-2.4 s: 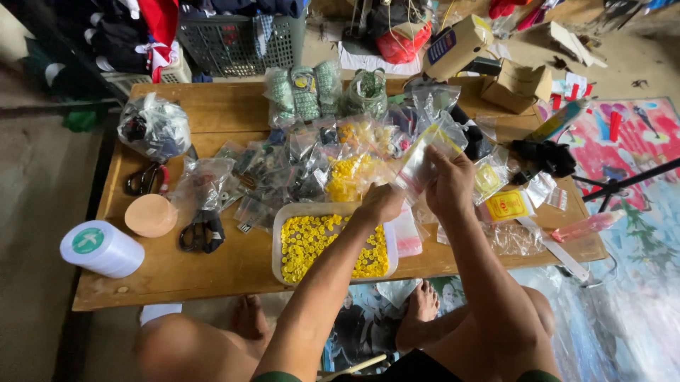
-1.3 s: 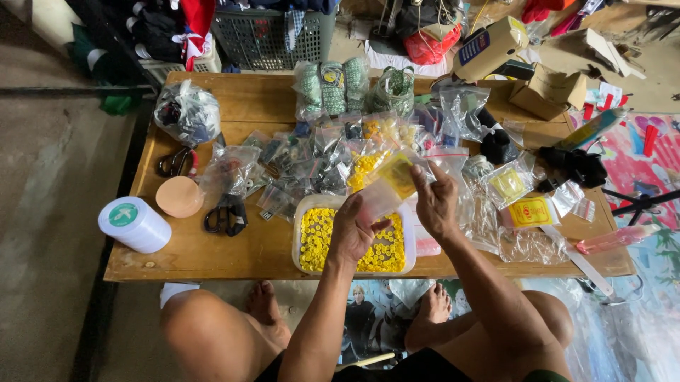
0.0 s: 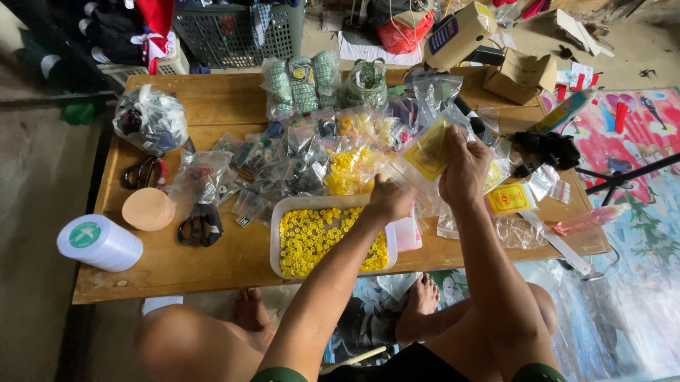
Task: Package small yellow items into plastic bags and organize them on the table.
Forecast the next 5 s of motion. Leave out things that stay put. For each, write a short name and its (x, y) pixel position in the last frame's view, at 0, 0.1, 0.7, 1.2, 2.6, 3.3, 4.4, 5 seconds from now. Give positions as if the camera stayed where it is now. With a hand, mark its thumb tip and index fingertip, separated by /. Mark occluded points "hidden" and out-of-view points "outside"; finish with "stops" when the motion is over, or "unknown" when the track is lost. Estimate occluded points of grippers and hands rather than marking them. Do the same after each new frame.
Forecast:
clear pack of zip bags with yellow label: (427, 155) (422, 159) (430, 173) (398, 243) (444, 215) stops
small clear zip bag: hidden hidden (329, 195) (334, 205) (315, 214) (332, 212) (326, 215) (327, 218)
left hand: (408, 209)/(407, 207) (399, 207)/(400, 197) (333, 185)/(339, 186) (338, 194)/(342, 197) (315, 209)/(317, 210) (330, 195)/(336, 196) (338, 207)/(324, 212) (337, 206)/(326, 214)
right hand: (448, 128)/(443, 140) (444, 131)/(438, 141) (432, 139)/(434, 139) (389, 212)/(378, 211) (385, 159)/(383, 159) (339, 198)/(338, 202) (336, 208)/(334, 202) (333, 209)/(330, 207)

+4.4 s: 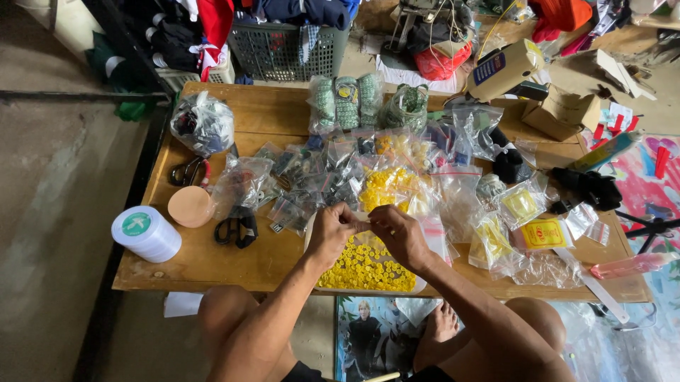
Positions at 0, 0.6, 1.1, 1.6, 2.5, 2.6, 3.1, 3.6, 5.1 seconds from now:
small clear zip bag: (360, 229) (361, 233) (361, 234) (363, 236) (364, 224) (365, 228) (365, 234) (363, 236) (342, 225)
left hand: (374, 223)/(359, 226) (373, 222)/(360, 229) (370, 225)/(357, 227) (376, 228)/(361, 228) (359, 243)/(370, 215) (369, 243)/(371, 213) (376, 249)/(368, 227) (378, 246)/(372, 239) (352, 224)/(348, 215)
right hand: (370, 223)/(369, 217) (369, 225)/(366, 222) (371, 226)/(371, 224) (374, 227)/(369, 226) (371, 229)/(371, 238) (366, 242)/(370, 239) (365, 240)/(367, 243) (364, 233)/(357, 232) (371, 249)/(363, 246)

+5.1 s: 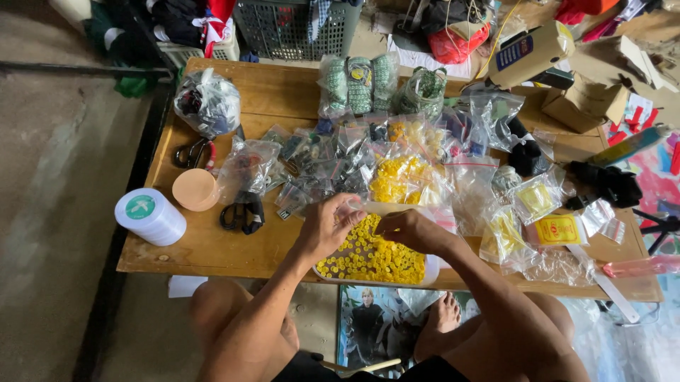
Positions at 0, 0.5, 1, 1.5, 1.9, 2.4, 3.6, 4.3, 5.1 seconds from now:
small clear zip bag: (354, 213) (361, 222) (372, 225) (373, 231) (357, 210) (362, 219) (372, 229) (362, 217) (366, 220)
left hand: (365, 213)/(361, 203) (375, 227)/(377, 214) (377, 238)/(376, 218) (388, 244)/(383, 231) (370, 222)/(365, 204) (376, 231)/(374, 211) (382, 237)/(381, 225) (375, 229)/(373, 208) (377, 231)/(375, 213)
right hand: (381, 238)/(373, 235) (383, 253)/(378, 251) (392, 224)/(387, 219) (385, 225)/(374, 218) (381, 271)/(375, 227) (379, 252)/(375, 252) (383, 224)/(382, 222) (380, 253)/(379, 251) (386, 238)/(382, 234)

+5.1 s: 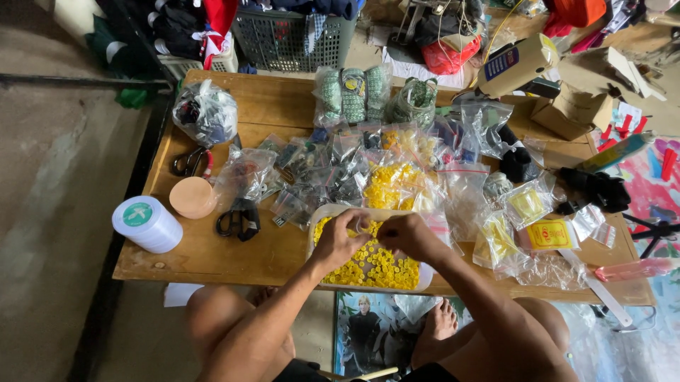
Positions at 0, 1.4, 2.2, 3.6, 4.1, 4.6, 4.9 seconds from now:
small clear zip bag: (361, 226) (355, 222) (368, 231) (365, 243) (367, 237) (365, 239) (370, 242)
left hand: (372, 236)/(370, 219) (371, 230)/(363, 214) (381, 241)/(376, 225) (368, 232)/(370, 234) (369, 231)/(367, 235) (352, 215)/(352, 217) (365, 226)/(354, 214)
right hand: (381, 244)/(377, 240) (376, 270)/(369, 268) (380, 226)/(375, 220) (374, 238)/(370, 235) (371, 237)/(377, 236) (371, 235)/(370, 235) (375, 232)/(374, 238)

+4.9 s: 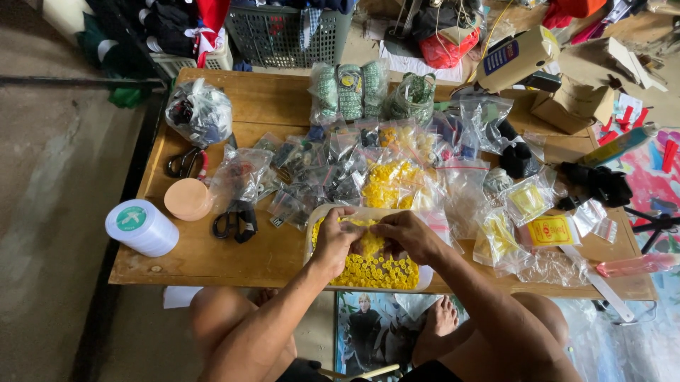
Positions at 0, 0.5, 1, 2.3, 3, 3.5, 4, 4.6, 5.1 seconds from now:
small clear zip bag: (368, 239) (393, 186) (382, 180) stops
small clear zip bag: hidden hidden hidden (400, 215) (369, 240) (366, 235) (365, 240) (364, 244) (372, 238)
left hand: (363, 223)/(352, 210) (349, 215)/(344, 207) (348, 217)/(350, 212) (386, 237)/(387, 230) (370, 229)/(373, 230) (368, 229)/(363, 228) (375, 231)/(366, 235) (372, 235)/(364, 236) (388, 246)/(378, 225)
right hand: (372, 228)/(371, 235) (406, 180)/(407, 183) (422, 173)/(421, 166) (423, 199)/(426, 201) (373, 228)/(368, 229) (373, 230)/(372, 213) (373, 233)/(372, 228) (371, 241)/(370, 239) (372, 241)/(367, 242)

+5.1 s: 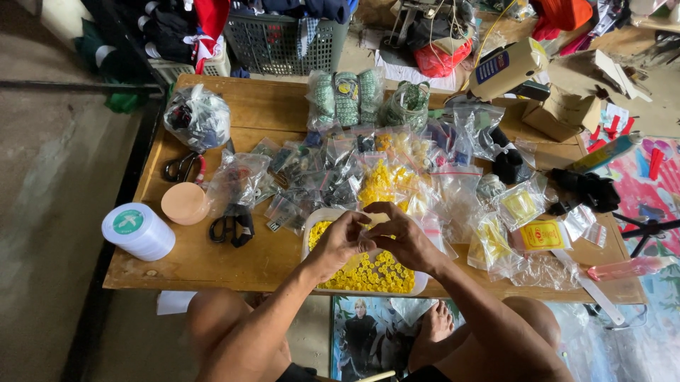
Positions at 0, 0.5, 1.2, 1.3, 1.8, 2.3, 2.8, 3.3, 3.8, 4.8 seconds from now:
small clear zip bag: (368, 238) (366, 236) (363, 240) (363, 240) (355, 218) (331, 220) (336, 220) (338, 222) (343, 224) (363, 236)
left hand: (383, 245)/(373, 226) (381, 243)/(369, 224) (380, 252)/(372, 240) (380, 250)/(371, 242) (361, 226)/(351, 217) (348, 225)/(338, 213) (352, 227)/(346, 216) (356, 228)/(350, 219) (360, 232)/(354, 221) (378, 253)/(372, 235)
right hand: (367, 241)/(362, 242) (369, 235)/(368, 240) (368, 237)/(360, 235) (368, 237)/(360, 236) (377, 215)/(370, 211) (350, 283)/(327, 271) (372, 284)/(357, 246) (366, 276)/(354, 274) (368, 279)/(359, 277) (377, 230)/(367, 226)

